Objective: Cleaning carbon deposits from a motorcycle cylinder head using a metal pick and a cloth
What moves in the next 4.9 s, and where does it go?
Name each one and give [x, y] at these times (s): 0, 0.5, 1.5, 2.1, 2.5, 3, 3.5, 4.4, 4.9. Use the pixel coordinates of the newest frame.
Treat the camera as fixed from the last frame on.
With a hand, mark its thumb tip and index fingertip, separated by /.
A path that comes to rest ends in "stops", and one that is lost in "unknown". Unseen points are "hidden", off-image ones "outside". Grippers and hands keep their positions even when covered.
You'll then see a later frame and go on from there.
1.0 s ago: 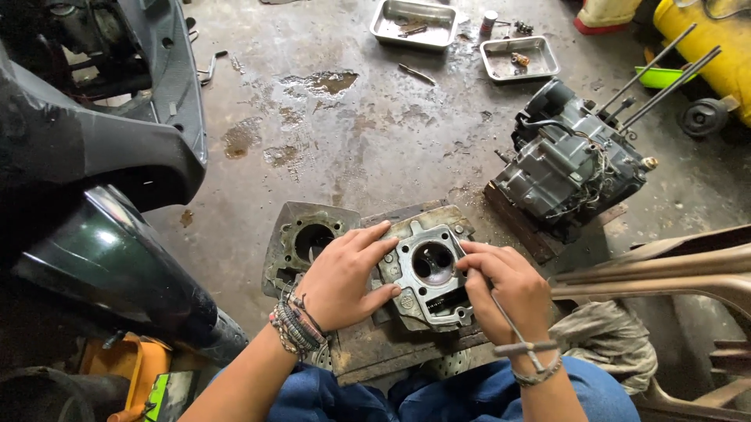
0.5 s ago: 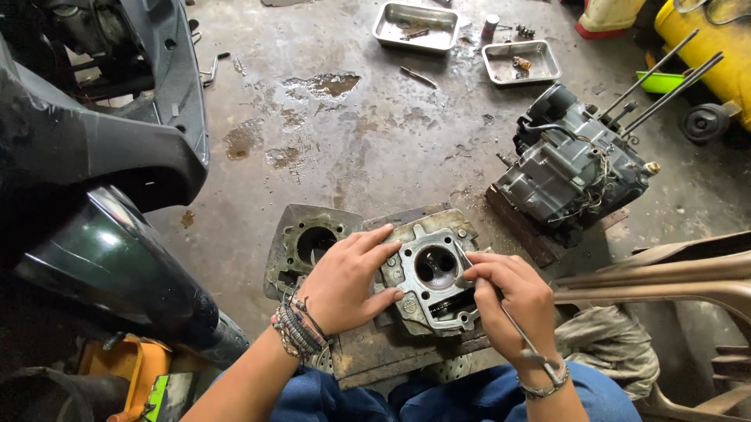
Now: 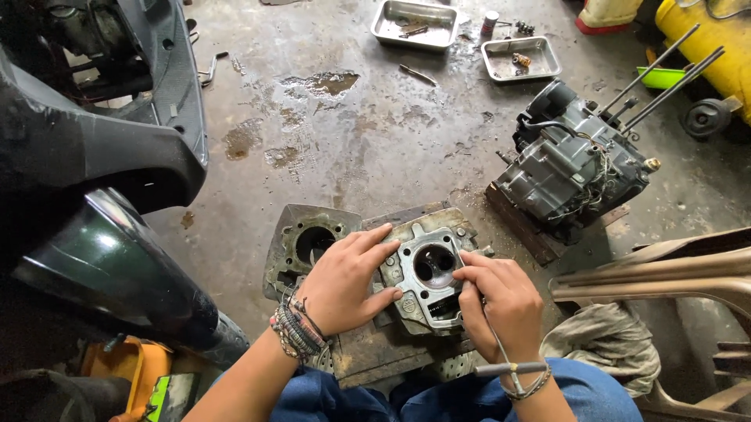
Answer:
T-handle metal pick: [486, 314] [481, 311] [479, 316] [477, 311] [476, 317] [446, 331] [435, 329] [450, 325] [457, 319]
right hand: [469, 285]/[459, 276] [463, 279]/[455, 270] [463, 286]/[454, 277] [463, 280]/[454, 273] [460, 287]/[450, 278] [433, 290]/[423, 284] [420, 292]/[411, 284] [430, 304]/[420, 295] [433, 299]/[421, 294]

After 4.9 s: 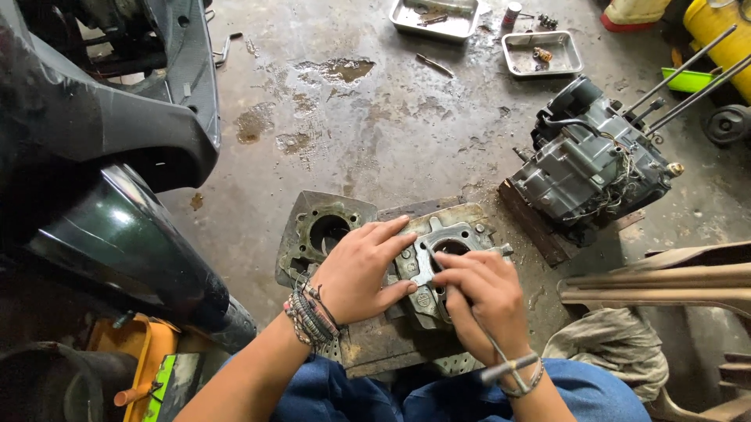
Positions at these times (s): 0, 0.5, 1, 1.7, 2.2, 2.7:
T-handle metal pick: [473, 313] [484, 309] [493, 310] [474, 315] [461, 321] [523, 315]
right hand: [448, 292]/[436, 286] [460, 286]/[444, 283] [469, 280]/[451, 281] [461, 283]/[447, 282] [451, 282]/[437, 278] [493, 279]/[476, 269]

